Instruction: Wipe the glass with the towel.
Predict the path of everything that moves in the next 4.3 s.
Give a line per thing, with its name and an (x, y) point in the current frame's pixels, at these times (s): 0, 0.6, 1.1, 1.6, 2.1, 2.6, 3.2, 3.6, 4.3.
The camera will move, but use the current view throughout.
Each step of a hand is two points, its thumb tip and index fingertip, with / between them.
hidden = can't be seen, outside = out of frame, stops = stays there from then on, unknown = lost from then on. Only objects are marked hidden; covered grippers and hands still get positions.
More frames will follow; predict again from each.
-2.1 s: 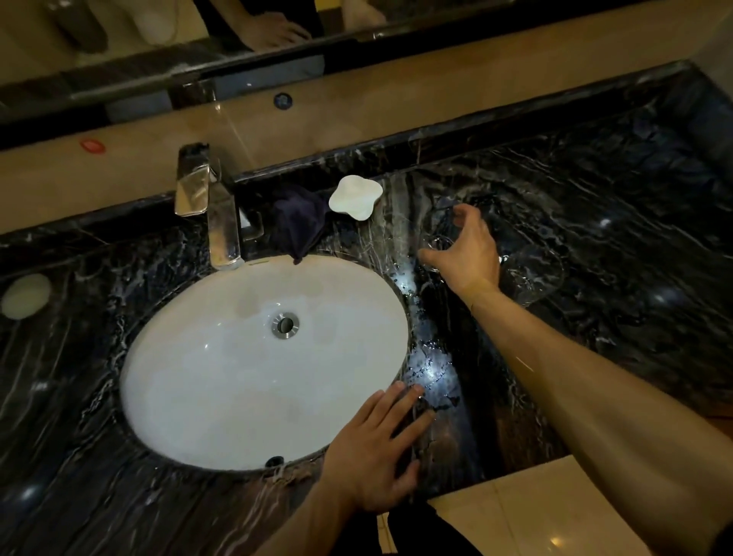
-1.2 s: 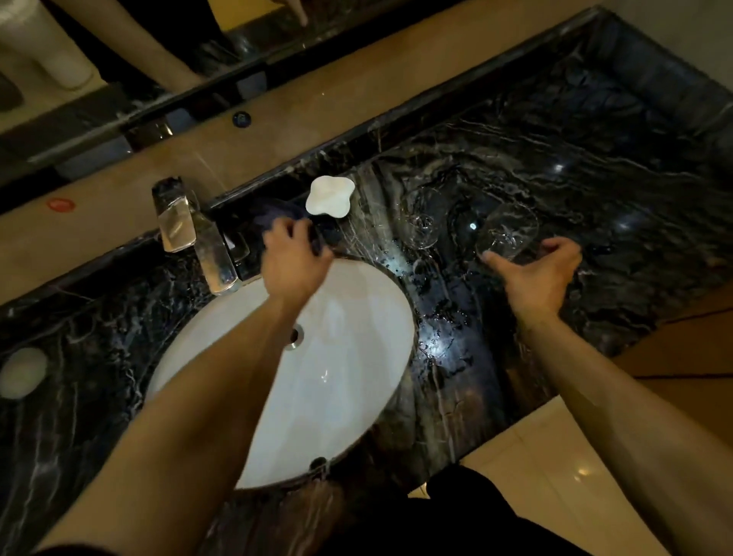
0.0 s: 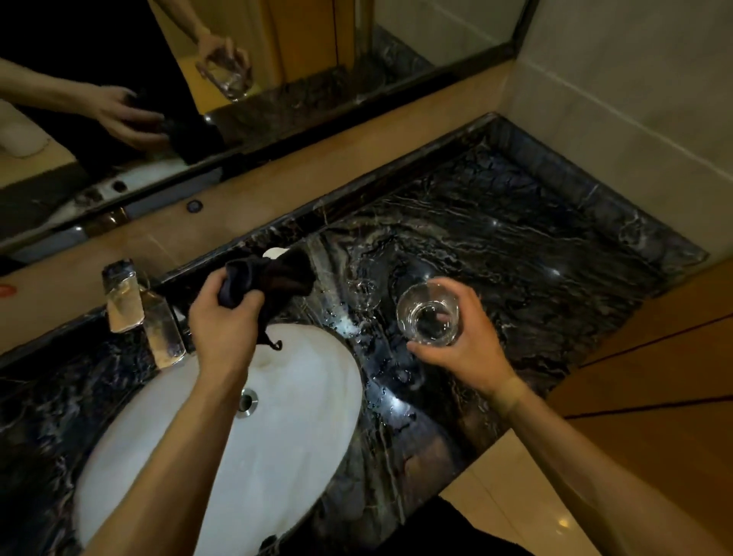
dark purple towel: (266, 283) (367, 327) (402, 354) (401, 358) (373, 318) (386, 335) (391, 362) (356, 309) (362, 312)
clear drinking glass: (429, 314) (397, 319) (398, 342) (410, 345) (382, 308) (399, 315) (398, 328) (368, 296) (375, 295)
left hand: (257, 294)/(253, 269) (357, 343)/(350, 293) (420, 396)/(407, 343) (397, 382)/(409, 351) (392, 347)/(386, 308) (390, 362)/(393, 328) (391, 376)/(392, 355) (378, 332)/(371, 304) (379, 323)/(384, 301)
right hand: (408, 344)/(427, 280) (386, 355)/(381, 281) (399, 385)/(360, 306) (432, 388)/(358, 305) (378, 341)/(362, 277) (409, 370)/(357, 315) (418, 383)/(349, 333) (349, 329)/(343, 259) (358, 308)/(350, 251)

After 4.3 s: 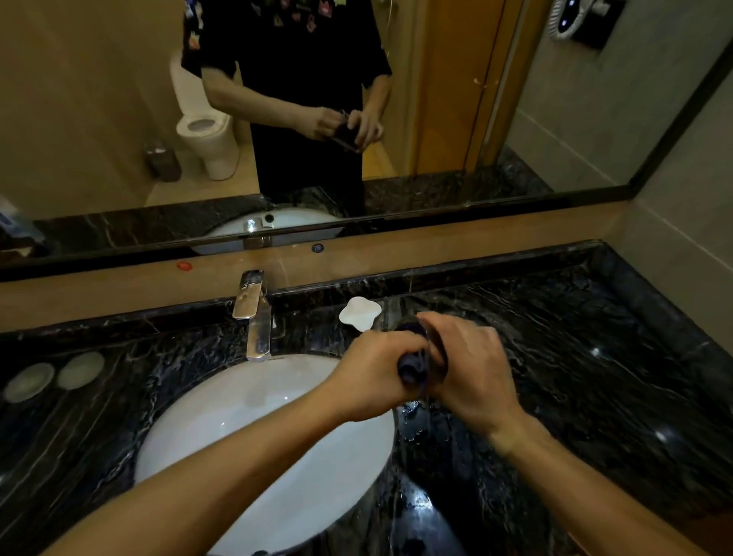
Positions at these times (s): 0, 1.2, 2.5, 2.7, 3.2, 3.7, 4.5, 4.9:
dark purple towel: (415, 362) (435, 365) (445, 364) (441, 352) (446, 377) (413, 339) (416, 341) (398, 331)
clear drinking glass: (429, 358) (442, 357) (455, 353) (450, 343) (461, 363) (427, 342) (457, 342) (426, 366)
left hand: (425, 380)/(435, 364) (435, 379)/(455, 341) (447, 379)/(450, 364) (465, 363)/(455, 353) (425, 380)/(453, 372) (443, 356)/(432, 347) (448, 357)/(422, 313) (399, 331)/(395, 304)
right hand: (412, 363)/(421, 314) (427, 357)/(440, 311) (431, 383)/(430, 317) (446, 343)/(455, 303) (456, 407)/(423, 346) (416, 360)/(436, 311) (429, 313)/(434, 319) (430, 320)/(406, 320)

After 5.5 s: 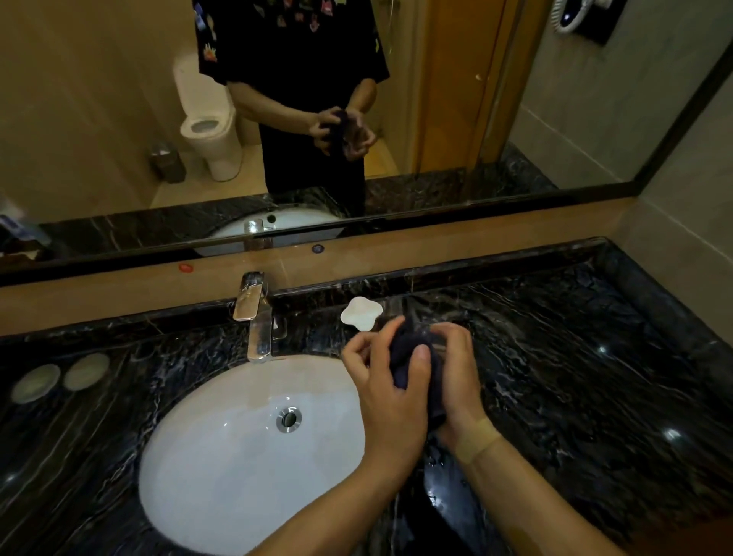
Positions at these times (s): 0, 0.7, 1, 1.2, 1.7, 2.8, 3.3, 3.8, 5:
dark purple towel: (412, 361) (375, 349) (392, 359) (387, 364) (377, 344) (388, 348) (382, 343) (380, 339) (410, 446)
clear drinking glass: (433, 367) (399, 345) (414, 363) (418, 371) (394, 337) (408, 342) (407, 338) (407, 337) (499, 418)
left hand: (428, 350)/(413, 317) (359, 318)/(357, 306) (385, 329)/(388, 313) (386, 316)/(399, 313) (356, 315)/(357, 300) (381, 331)/(375, 303) (368, 302)/(379, 299) (370, 313)/(374, 295) (412, 418)/(417, 412)
right hand: (436, 327)/(422, 329) (422, 306)/(395, 322) (412, 337)/(393, 336) (424, 340)/(410, 322) (410, 308)/(391, 314) (396, 319)/(380, 332) (409, 293)/(385, 314) (408, 311)/(389, 316) (516, 409)/(498, 397)

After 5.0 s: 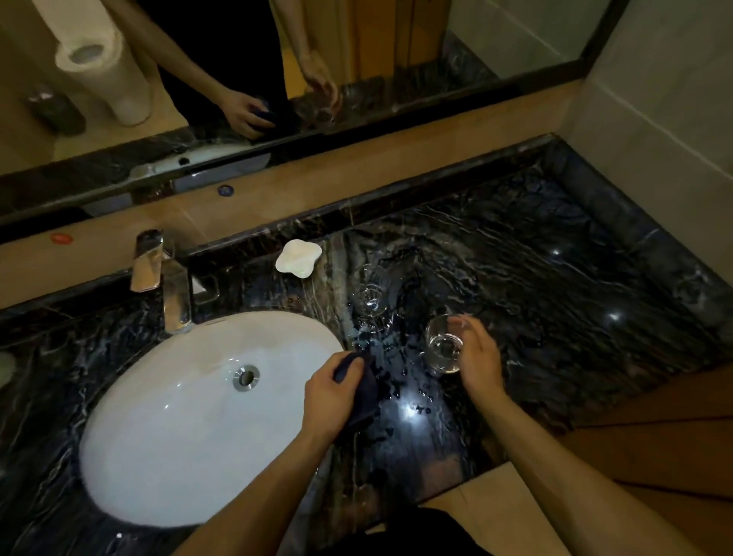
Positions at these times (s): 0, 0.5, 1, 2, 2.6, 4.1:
dark purple towel: (359, 387) (356, 380) (327, 363) (250, 313) (298, 298) (315, 361)
clear drinking glass: (447, 343) (439, 344) (426, 345) stops
clear drinking glass: (370, 303) (370, 303) (370, 303) (326, 301) (343, 303) (327, 313)
left hand: (358, 360)/(363, 353) (356, 353)/(360, 347) (328, 334)/(335, 331) (243, 275)/(238, 258) (303, 312)/(306, 271) (335, 367)/(335, 310)
right hand: (463, 331)/(445, 322) (454, 330)/(439, 321) (352, 324)/(377, 275) (303, 334)/(321, 273) (320, 341)/(325, 269) (319, 235)/(305, 246)

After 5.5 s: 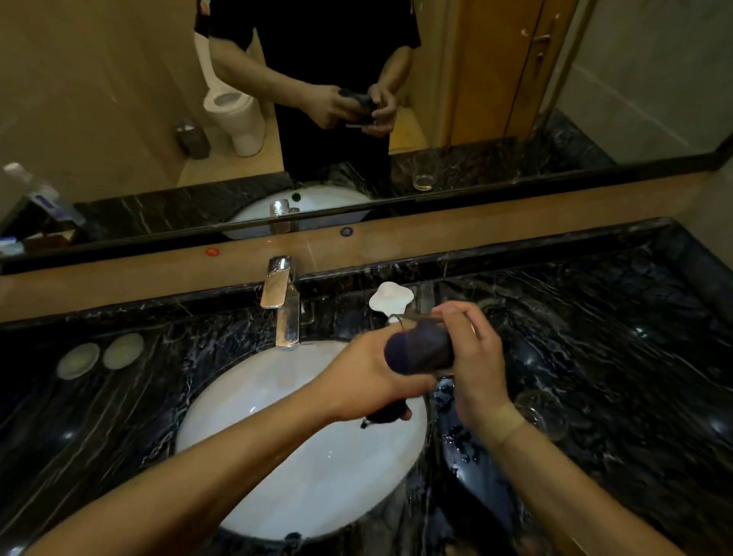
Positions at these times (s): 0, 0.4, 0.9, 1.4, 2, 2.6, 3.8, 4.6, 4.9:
dark purple towel: (410, 358) (391, 364) (422, 379) (391, 364) (389, 375) (422, 379) (393, 366) (432, 353) (405, 353)
clear drinking glass: (424, 344) (428, 360) (426, 362) (426, 345) (416, 373) (429, 367) (422, 366) (460, 333) (437, 348)
left hand: (434, 378)/(439, 338) (405, 378)/(422, 358) (424, 396)/(441, 359) (427, 376)/(429, 340) (380, 375)/(419, 370) (423, 406)/(439, 361) (384, 396)/(411, 368) (453, 355)/(434, 309) (393, 317)/(407, 314)
right hand: (438, 310)/(429, 315) (419, 318)/(395, 348) (425, 322)/(419, 336) (445, 307)/(425, 301) (411, 332)/(390, 359) (430, 323)/(419, 337) (404, 369)/(401, 348) (426, 304)/(450, 306) (416, 311)/(430, 306)

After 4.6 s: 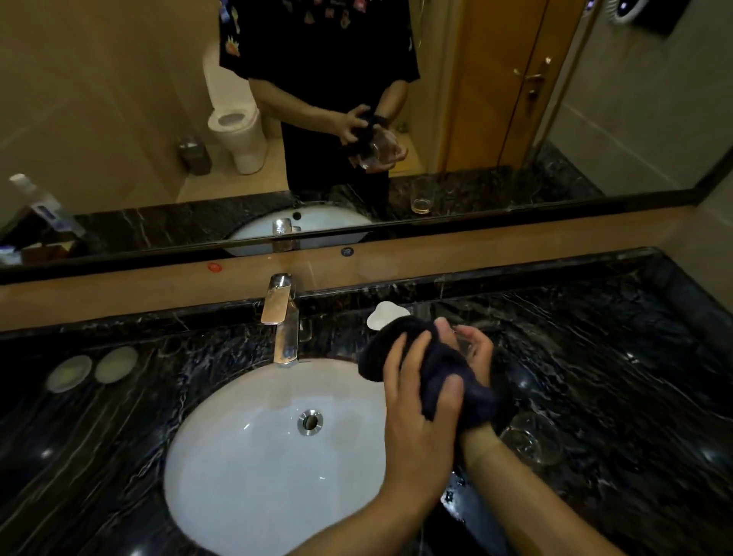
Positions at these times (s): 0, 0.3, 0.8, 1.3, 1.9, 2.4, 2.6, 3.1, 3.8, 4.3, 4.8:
dark purple towel: (433, 371) (405, 371) (396, 360) (403, 361) (379, 354) (387, 361) (390, 365) (398, 361) (388, 347) (399, 362) (397, 372)
clear drinking glass: (458, 353) (436, 367) (426, 359) (432, 356) (405, 352) (422, 375) (417, 362) (415, 354) (412, 347) (422, 342) (429, 373)
left hand: (454, 374)/(435, 329) (393, 336)/(407, 333) (414, 350)/(369, 322) (405, 347)/(392, 323) (378, 342)/(364, 324) (384, 335)/(385, 316) (383, 346)/(379, 325) (396, 350)/(379, 318) (391, 336)/(380, 307) (400, 354)/(383, 316) (404, 372)/(384, 327)
right hand: (426, 324)/(448, 326) (417, 330)/(430, 326) (447, 319)/(405, 336) (435, 336)/(433, 325) (408, 322)/(409, 326) (423, 333)/(410, 325) (443, 319)/(426, 337) (415, 337)/(409, 325) (403, 319)/(404, 324) (437, 311)/(408, 326) (421, 332)/(400, 327)

